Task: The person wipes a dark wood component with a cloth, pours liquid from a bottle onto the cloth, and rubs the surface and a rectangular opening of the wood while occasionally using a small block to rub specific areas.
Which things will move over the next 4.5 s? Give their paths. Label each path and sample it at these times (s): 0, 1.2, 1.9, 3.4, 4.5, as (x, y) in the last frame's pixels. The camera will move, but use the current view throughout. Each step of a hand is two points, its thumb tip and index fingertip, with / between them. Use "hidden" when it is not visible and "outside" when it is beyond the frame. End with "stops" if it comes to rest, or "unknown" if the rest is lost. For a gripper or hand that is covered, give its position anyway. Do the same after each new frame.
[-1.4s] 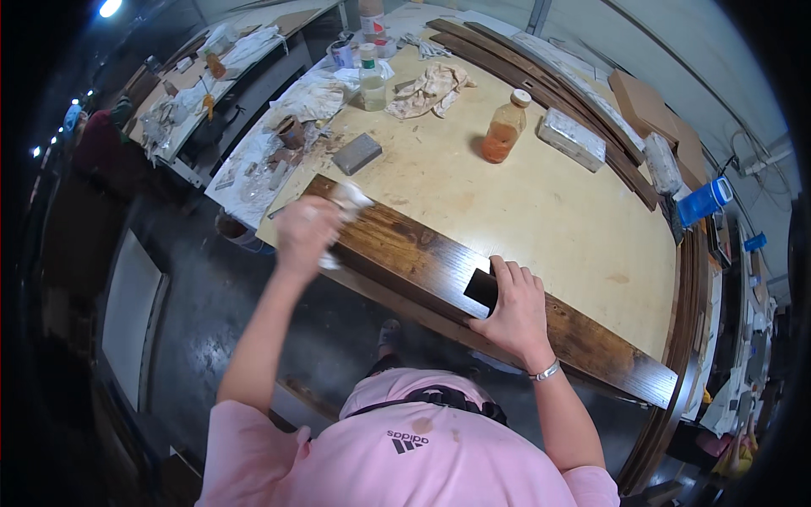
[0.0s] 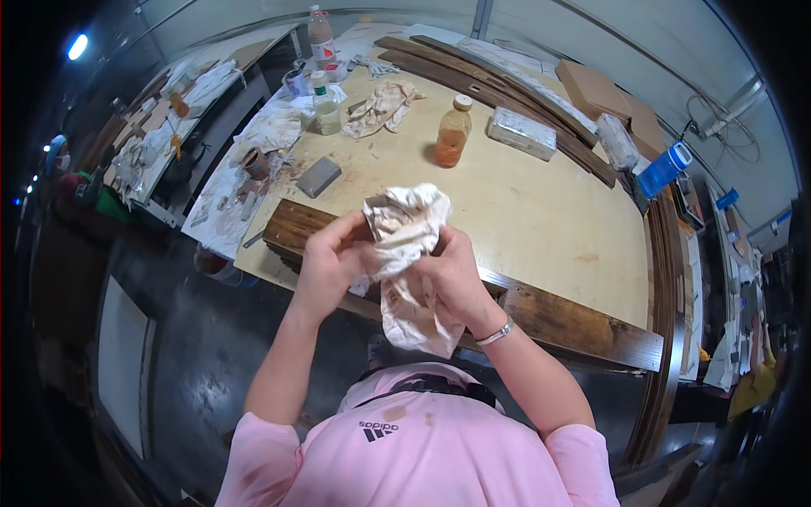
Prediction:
stained white wiping cloth: (411, 260) (398, 240) (430, 243) (291, 229) (343, 241)
left hand: (383, 237)/(382, 223) (282, 189)/(290, 199) (409, 270)/(380, 183) (292, 239)/(295, 230) (347, 218)/(355, 210)
right hand: (401, 264)/(394, 230) (469, 233)/(463, 231) (468, 208)/(451, 190) (433, 311)/(443, 248) (467, 173)/(489, 148)

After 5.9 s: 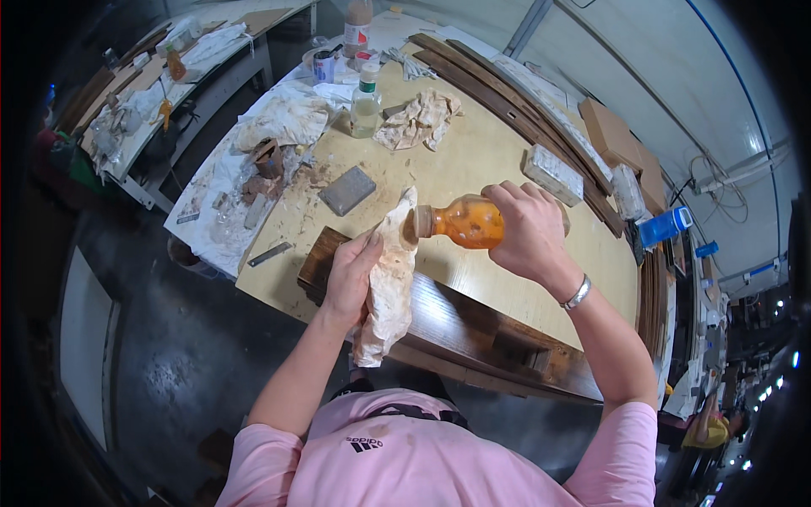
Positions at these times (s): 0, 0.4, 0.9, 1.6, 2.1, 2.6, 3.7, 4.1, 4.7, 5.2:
stained white wiping cloth: (390, 279) (388, 277) (321, 264) (339, 294) (351, 290) (326, 262) (606, 379) (594, 386) (588, 377) (440, 366)
plastic bottle of orange liquid: (479, 222) (482, 170) stops
left hand: (377, 233)/(401, 234) (372, 239)/(397, 233) (285, 231)/(303, 226) (382, 342)/(393, 316) (407, 316)/(423, 300) (300, 240)/(315, 222) (597, 412)/(626, 389) (579, 409)/(612, 381) (588, 398)/(614, 373) (443, 340)/(448, 310)
right hand: (503, 236)/(490, 202) (469, 190)/(481, 165) (488, 268)/(499, 226) (507, 375)/(521, 319) (510, 375)/(524, 318) (503, 369)/(520, 316) (633, 390)/(630, 380) (630, 392)/(628, 380) (631, 393)/(630, 381) (578, 390)/(609, 360)

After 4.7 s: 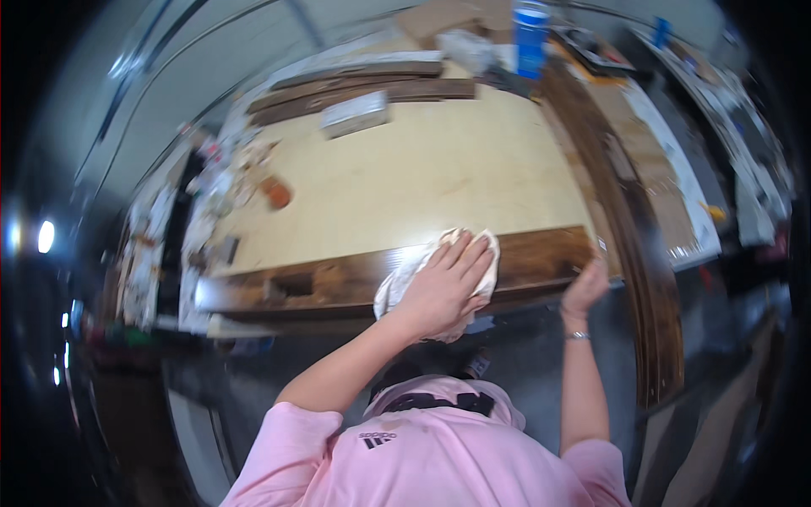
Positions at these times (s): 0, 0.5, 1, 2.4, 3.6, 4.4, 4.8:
stained white wiping cloth: (433, 276) (241, 325) (284, 306) (252, 309) (279, 304) (169, 258) (223, 252)
left hand: (476, 301)/(487, 249) (228, 308)/(221, 290) (272, 311)/(264, 293) (234, 302)/(225, 289) (260, 273)/(258, 267) (147, 245)/(148, 237) (198, 236)/(199, 227)
right hand: (596, 258)/(591, 240) (435, 298)/(435, 242) (395, 302)/(366, 263) (361, 312)/(349, 255) (357, 306)/(342, 259) (380, 313)/(363, 253) (383, 315)/(372, 254)

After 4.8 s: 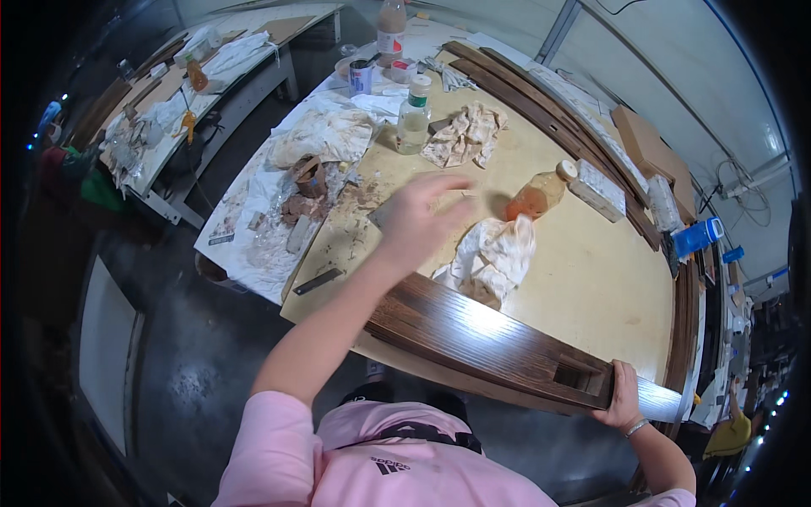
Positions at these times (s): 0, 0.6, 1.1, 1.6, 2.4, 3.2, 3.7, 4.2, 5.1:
small brown-stained grey block: (299, 234) (296, 231) (409, 301) (475, 293) (379, 285) (411, 252) (517, 301) (555, 321) (604, 376)
left hand: (474, 203)/(466, 182) (294, 245)/(286, 237) (377, 301)/(385, 294) (429, 363)/(432, 327) (433, 383)/(450, 358) (430, 382)/(446, 361) (428, 381)/(447, 357) (421, 378)/(445, 356) (442, 328)/(451, 320)
right hand: (589, 408)/(615, 362) (590, 410)/(617, 361) (585, 391)/(599, 351) (489, 298)/(471, 276) (404, 296)/(386, 283) (413, 258)/(426, 256) (512, 300)/(523, 309) (553, 325)/(559, 334) (615, 372)/(603, 361)

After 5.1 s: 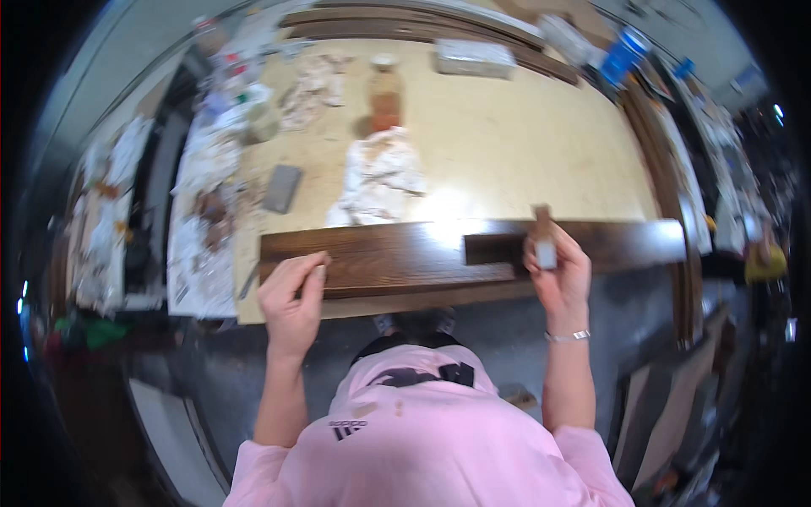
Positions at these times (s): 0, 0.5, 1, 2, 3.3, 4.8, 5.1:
stained white wiping cloth: (380, 177) (380, 177) (380, 177) (380, 177) (380, 177) (205, 265) (214, 285)
small brown-stained grey block: (544, 238) (401, 181) (227, 211) (227, 204) (239, 190) (293, 232) (326, 225)
left hand: (315, 266)/(321, 255) (201, 234)/(196, 233) (196, 212)/(194, 211) (196, 227)/(200, 226) (203, 227)/(202, 223) (187, 234)/(188, 221) (207, 262)/(209, 256)
right hand: (558, 229)/(538, 222) (409, 165)/(389, 170) (228, 200)/(228, 210) (227, 195)/(225, 204) (242, 179)/(238, 190) (300, 243)/(307, 233) (327, 237)/(332, 222)

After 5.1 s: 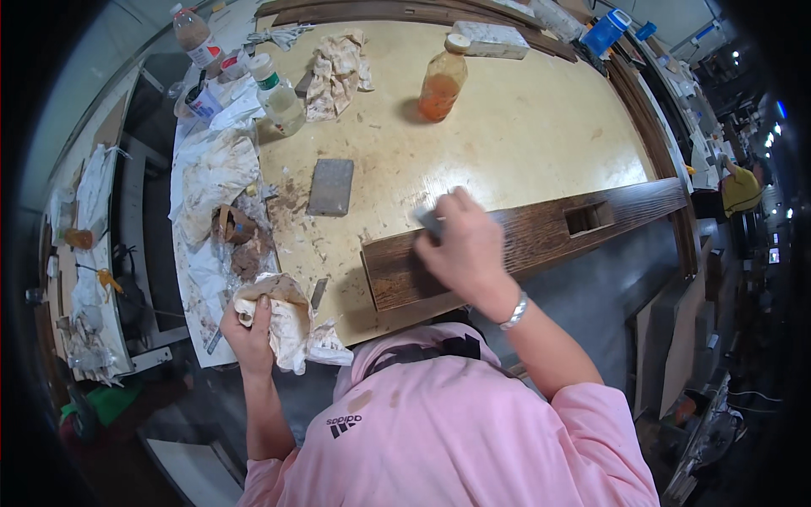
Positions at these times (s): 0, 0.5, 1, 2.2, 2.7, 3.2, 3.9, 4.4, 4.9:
stained white wiping cloth: (286, 324) (362, 263) (509, 249) (659, 173) (643, 186) (641, 187) (587, 189) (309, 213) (333, 223)
small brown-stained grey block: (430, 221) (511, 199) (644, 175) (677, 177) (683, 177) (685, 177) (627, 172) stops
left hand: (262, 298)/(261, 289) (323, 236)/(314, 220) (500, 231)/(501, 215) (661, 176)/(662, 173) (636, 175)/(636, 174) (638, 180)/(638, 180) (579, 199)/(577, 176) (307, 204)/(294, 199) (310, 221)/(295, 221)
right hand: (430, 234)/(439, 217) (513, 205)/(524, 202) (644, 178)/(647, 179) (678, 178)/(676, 180) (684, 178)/(681, 180) (687, 177)/(682, 181) (632, 175)/(629, 175) stops

